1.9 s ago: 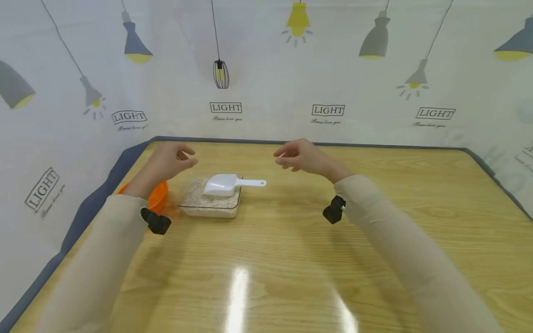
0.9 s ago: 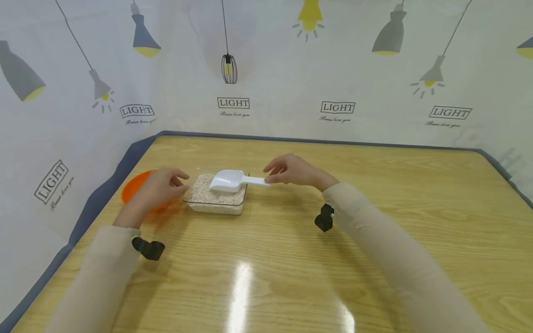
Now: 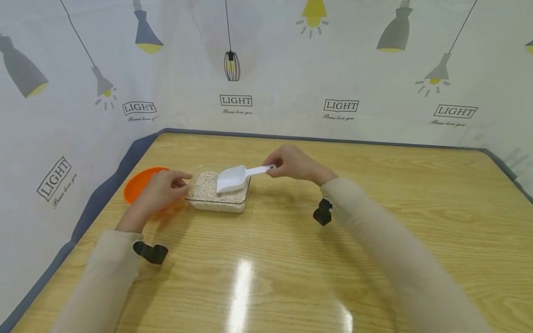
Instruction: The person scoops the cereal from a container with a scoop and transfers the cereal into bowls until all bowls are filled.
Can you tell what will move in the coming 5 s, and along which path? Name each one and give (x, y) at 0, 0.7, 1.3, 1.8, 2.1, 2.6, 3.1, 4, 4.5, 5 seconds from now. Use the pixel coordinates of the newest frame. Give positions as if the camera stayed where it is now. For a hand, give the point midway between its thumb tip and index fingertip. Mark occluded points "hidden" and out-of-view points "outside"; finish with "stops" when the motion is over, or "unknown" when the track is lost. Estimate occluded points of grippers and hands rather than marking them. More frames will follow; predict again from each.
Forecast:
white plastic scoop: (238, 177) (241, 169) (238, 173) (237, 177) (234, 178) (230, 180) (226, 182) (227, 178) (230, 171) (225, 167)
left hand: (196, 182) (196, 182) (197, 182) (196, 182) (196, 182) (196, 182) (196, 183) (196, 183) (191, 180) (177, 175)
right hand: (266, 171) (263, 154) (259, 161) (257, 170) (256, 174) (252, 178) (248, 180) (253, 178) (256, 171) (252, 167)

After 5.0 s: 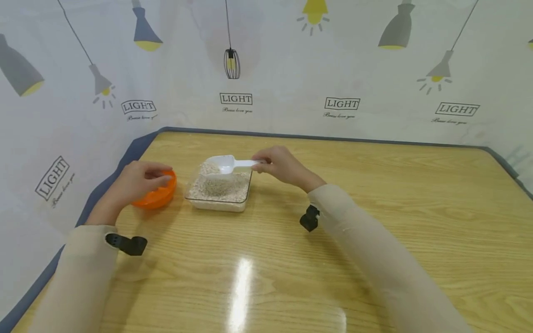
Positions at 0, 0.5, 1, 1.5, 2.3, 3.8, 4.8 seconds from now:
white plastic scoop: (225, 166) (215, 164) (200, 165) (188, 170) (173, 168) stops
left hand: (177, 174) (156, 174) (137, 176) (140, 182) stops
right hand: (252, 166) (243, 163) (229, 163) (217, 166) (202, 164) (194, 160) (194, 161)

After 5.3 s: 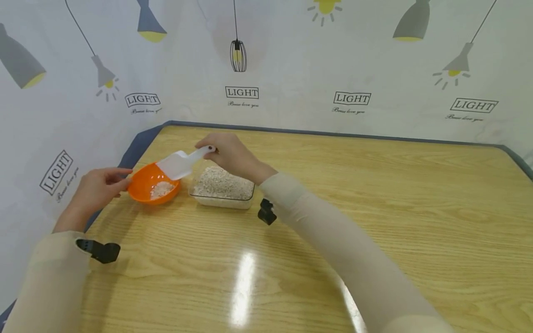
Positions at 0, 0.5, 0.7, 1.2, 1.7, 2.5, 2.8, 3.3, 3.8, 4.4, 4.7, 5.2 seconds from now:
white plastic scoop: (181, 163) (202, 155) (213, 154) (234, 162) (246, 164) (248, 165) (247, 167) (244, 172) (241, 175) stops
left hand: (141, 175) (146, 165) (159, 164) (191, 171) (199, 178) stops
right hand: (205, 154) (225, 145) (235, 145) (253, 149) (259, 148) (261, 154) (263, 155) (263, 162) (262, 169) (256, 174) (257, 173) (263, 171)

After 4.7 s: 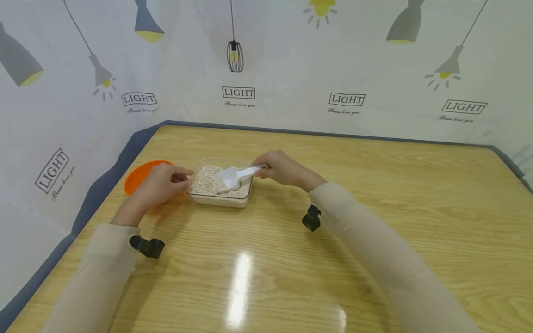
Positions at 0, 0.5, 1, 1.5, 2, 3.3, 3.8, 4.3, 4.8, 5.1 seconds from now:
white plastic scoop: (232, 177) (235, 174) (234, 167) (222, 161) (206, 158) (167, 166) (160, 175) (161, 173) (164, 169) (165, 169)
left hand: (197, 178) (196, 178) (184, 175) (165, 173) (147, 169) (141, 178) stops
right hand: (254, 172) (260, 170) (260, 165) (250, 159) (235, 156) (192, 162) (183, 167) (184, 165) (184, 160) (186, 159)

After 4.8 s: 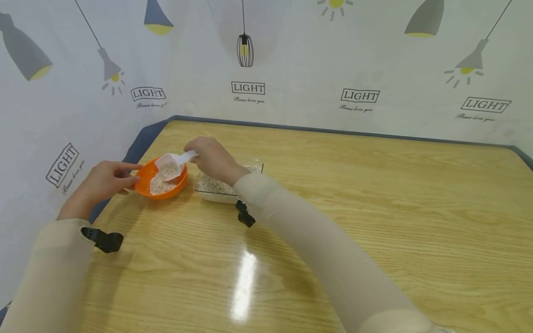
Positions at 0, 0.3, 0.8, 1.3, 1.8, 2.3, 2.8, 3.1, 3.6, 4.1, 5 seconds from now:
white plastic scoop: (172, 166) (174, 166) (178, 161) (191, 152) (216, 148) (233, 157) (246, 158) (249, 158) (249, 163) (247, 167) (242, 167)
left hand: (150, 175) (150, 175) (150, 174) (145, 171) (167, 164) (196, 173) (205, 177) stops
right hand: (193, 157) (194, 156) (199, 152) (212, 145) (235, 140) (248, 146) (256, 146) (257, 146) (260, 154) (263, 160) (262, 162)

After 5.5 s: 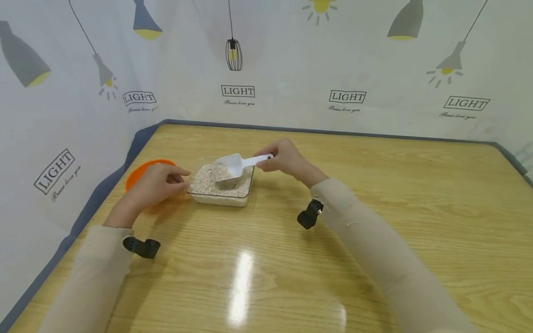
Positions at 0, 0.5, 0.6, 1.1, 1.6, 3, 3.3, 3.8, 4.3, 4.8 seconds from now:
white plastic scoop: (234, 166) (232, 159) (229, 157) (211, 156) (192, 156) (166, 172) (166, 171) (170, 164) (194, 150) (229, 156)
left hand: (194, 179) (180, 174) (176, 173) (155, 170) (139, 171) (142, 177) (142, 177) (143, 177) (140, 170) (176, 163)
right hand: (257, 162) (256, 157) (254, 155) (237, 153) (219, 153) (186, 159) (186, 158) (191, 152) (215, 142) (240, 147)

